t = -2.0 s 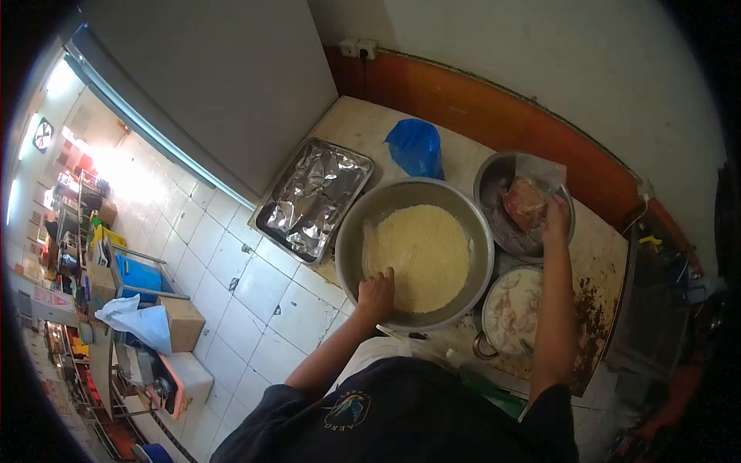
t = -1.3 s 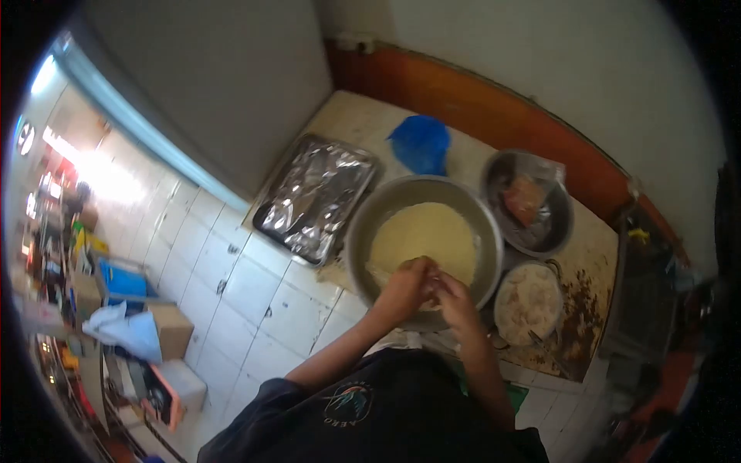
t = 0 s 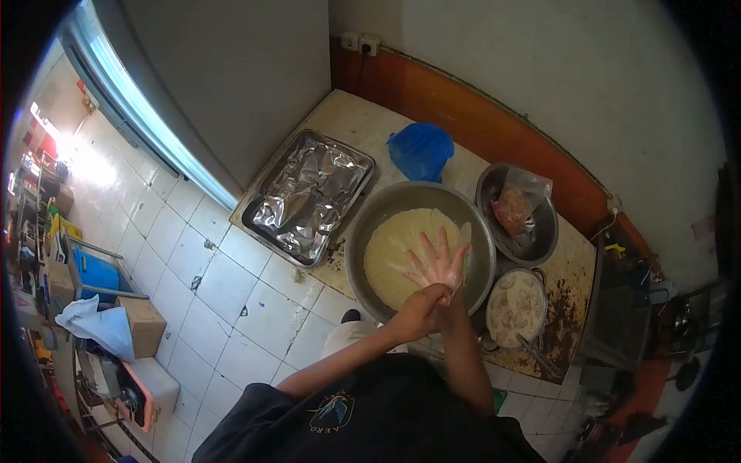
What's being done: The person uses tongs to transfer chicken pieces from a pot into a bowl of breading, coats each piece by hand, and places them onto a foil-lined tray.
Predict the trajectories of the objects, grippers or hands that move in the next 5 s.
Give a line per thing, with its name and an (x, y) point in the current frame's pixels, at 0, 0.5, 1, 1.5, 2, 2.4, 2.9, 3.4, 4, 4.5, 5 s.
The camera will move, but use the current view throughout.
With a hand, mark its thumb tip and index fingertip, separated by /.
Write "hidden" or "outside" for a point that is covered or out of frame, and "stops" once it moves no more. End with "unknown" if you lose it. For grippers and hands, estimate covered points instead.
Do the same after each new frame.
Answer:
metal tongs: (537, 354) (537, 354) (537, 354) (537, 354) (537, 354) (532, 345) (558, 330) (548, 321) (550, 317) (547, 317) (568, 329)
chicken piece: hidden hidden hidden hidden hidden hidden hidden hidden hidden (527, 296) (556, 296)
left hand: (446, 298)/(448, 299) (430, 303)/(431, 302) (425, 289)/(420, 277) (374, 288)/(370, 272) (350, 252)/(336, 235) (352, 246)/(343, 229) (355, 247)/(349, 229) (353, 246)/(346, 227) (351, 245)/(345, 228) (355, 244)/(350, 227) (356, 244)/(351, 226)
right hand: (472, 245)/(440, 229) (471, 241)/(437, 218) (440, 228)/(399, 202) (430, 259)/(429, 254) (535, 362)/(555, 350) (537, 355)/(539, 354) (575, 362)/(579, 356) (553, 356)/(559, 351) (553, 352)/(560, 341) (552, 348)/(554, 347) (561, 368)/(563, 362)

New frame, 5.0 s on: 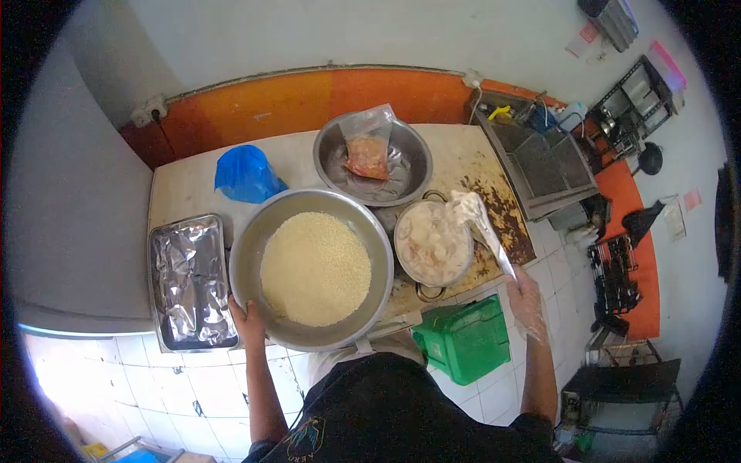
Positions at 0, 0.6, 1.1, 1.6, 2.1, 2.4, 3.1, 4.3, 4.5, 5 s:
metal tongs: (492, 237) (483, 253) (473, 250) (477, 242) (478, 244) (462, 259) (470, 251) (465, 273) stops
chicken piece: (461, 208) (456, 217) (447, 221) (446, 214) (448, 214) (424, 226) (354, 265) (354, 265) (354, 265) (350, 260)
left hand: (250, 303)/(235, 291) (263, 316)/(242, 295) (272, 321)/(250, 300) (271, 316)/(251, 301) (272, 322)/(250, 305) (273, 319)/(251, 302) (273, 318)/(253, 301) (269, 330)/(248, 312) (268, 330)/(248, 310) (264, 325)/(246, 307)
right hand: (513, 277)/(511, 268) (497, 298)/(499, 287) (491, 291)/(493, 283) (501, 279)/(502, 270) (503, 286)/(504, 275) (487, 307)/(489, 297) (491, 292)/(495, 279) (325, 252)/(319, 242) (297, 239)/(292, 236) (292, 282)/(281, 274)

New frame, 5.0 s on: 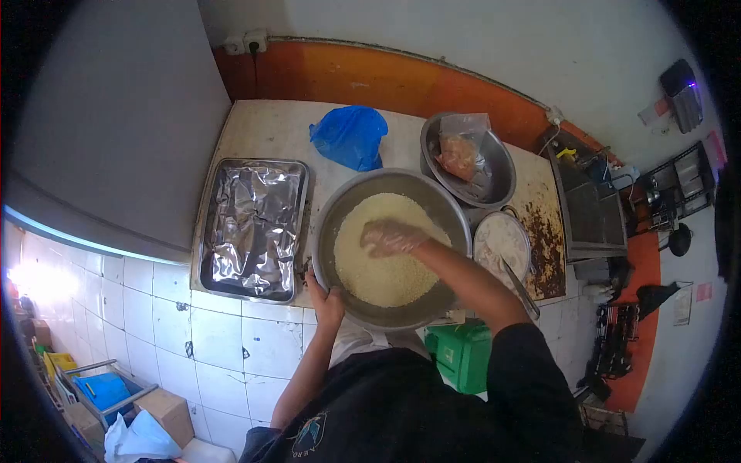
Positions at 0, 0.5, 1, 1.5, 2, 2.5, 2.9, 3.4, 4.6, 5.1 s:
chicken piece: (430, 246) (427, 240) (401, 235) (384, 247) (384, 247) (389, 242) (392, 239) (397, 234) (387, 243) (397, 231)
left hand: (337, 288)/(323, 265) (335, 283)/(321, 264) (334, 283)/(321, 263) (334, 284)/(321, 262) (333, 284)/(321, 262) (334, 284)/(321, 264) (336, 286)/(323, 264) (335, 284)/(323, 261) (288, 313)/(280, 304) (224, 307)/(219, 302)
right hand: (374, 251)/(363, 241) (427, 255)/(423, 238) (404, 242)/(402, 232) (397, 225)/(394, 222) (379, 207)/(382, 206) (357, 254)/(363, 223) (365, 258)/(371, 231) (392, 231)/(393, 215) (391, 244)/(389, 227) (405, 241)/(403, 222)

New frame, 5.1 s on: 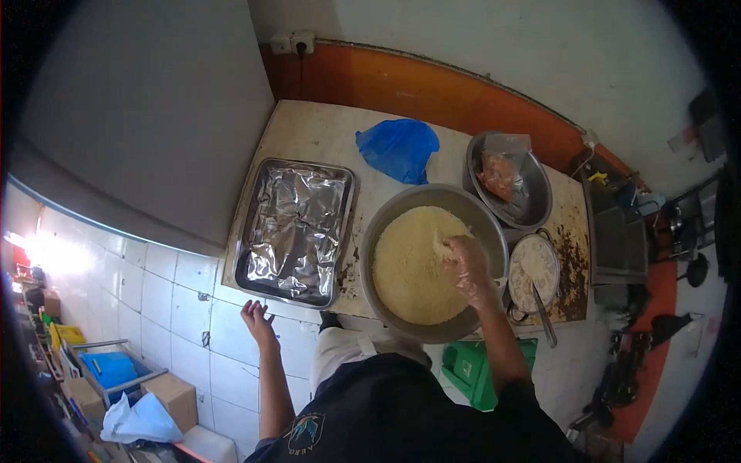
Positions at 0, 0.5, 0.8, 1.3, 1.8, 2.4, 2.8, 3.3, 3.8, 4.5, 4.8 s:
metal tongs: (542, 313) (542, 313) (542, 313) (542, 313) (542, 313) (541, 303) (566, 291) (551, 295) (548, 289) (544, 289) (540, 285)
chicken piece: (442, 248) (361, 217) (287, 181) stops
left hand: (257, 307)/(252, 301) (253, 289)/(247, 286) (257, 288)/(249, 288) (259, 285)/(247, 282) (259, 286)/(244, 284) (357, 280)/(345, 266) (359, 274)/(348, 263) (358, 274)/(347, 265) (363, 273)/(356, 263) (359, 273)/(351, 262) (357, 273)/(345, 262)
right hand: (450, 258)/(451, 240) (364, 211)/(368, 198) (297, 182)/(300, 172) (288, 187)/(294, 169) (405, 229)/(407, 212) (550, 323)/(561, 310) (589, 321)/(590, 315) (564, 325)/(569, 319) (552, 321)/(562, 310) (547, 324)/(558, 314) (548, 322)/(557, 314)

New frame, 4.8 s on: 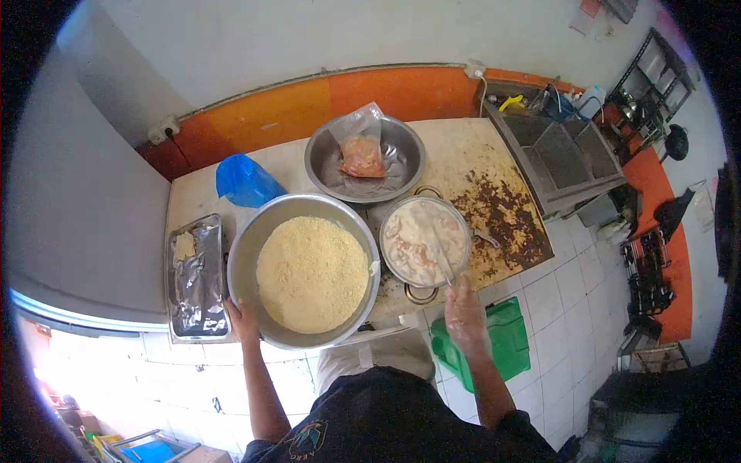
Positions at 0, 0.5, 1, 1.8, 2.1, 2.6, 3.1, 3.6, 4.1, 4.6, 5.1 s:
metal tongs: (440, 249) (459, 258) (444, 262) (452, 260) (451, 261) (496, 232) (475, 242) (429, 256) (326, 272) (423, 256) (408, 283)
chicken piece: hidden hidden (426, 248) (431, 241) (435, 237) (470, 192) (454, 202) (421, 212) (311, 271) stops
right hand: (454, 290)/(468, 275) (492, 293)/(505, 274) (473, 295)/(487, 293) (477, 290)/(487, 288) (471, 302)/(475, 308) (510, 301)/(511, 305) (491, 303)/(497, 304) (454, 316)/(459, 321) (364, 321)/(376, 321) (444, 274)/(448, 270) (359, 261)/(361, 256)

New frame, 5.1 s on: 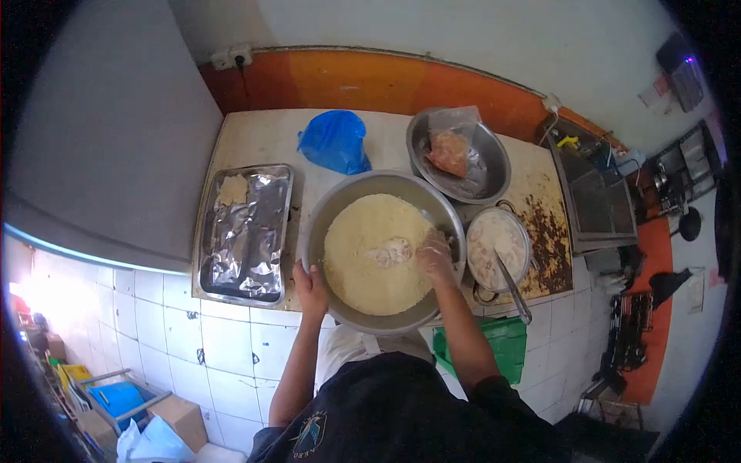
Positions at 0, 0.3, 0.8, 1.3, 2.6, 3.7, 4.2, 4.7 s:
chicken piece: (390, 252) hidden hidden hidden (387, 232) hidden (390, 249) (391, 240)
left hand: (312, 267)/(306, 259) (313, 267)/(305, 258) (312, 267)/(304, 258) (314, 265)/(305, 257) (313, 268)/(305, 261) (313, 267)/(304, 259) (314, 269)/(304, 262) (291, 270)/(292, 263)
right hand: (425, 251)/(428, 246) (396, 216)/(397, 208) (390, 232)/(396, 230) (374, 246)/(379, 223) (394, 249)/(393, 226) (356, 239)/(371, 211) (377, 246)/(388, 226) (388, 245)/(391, 232)

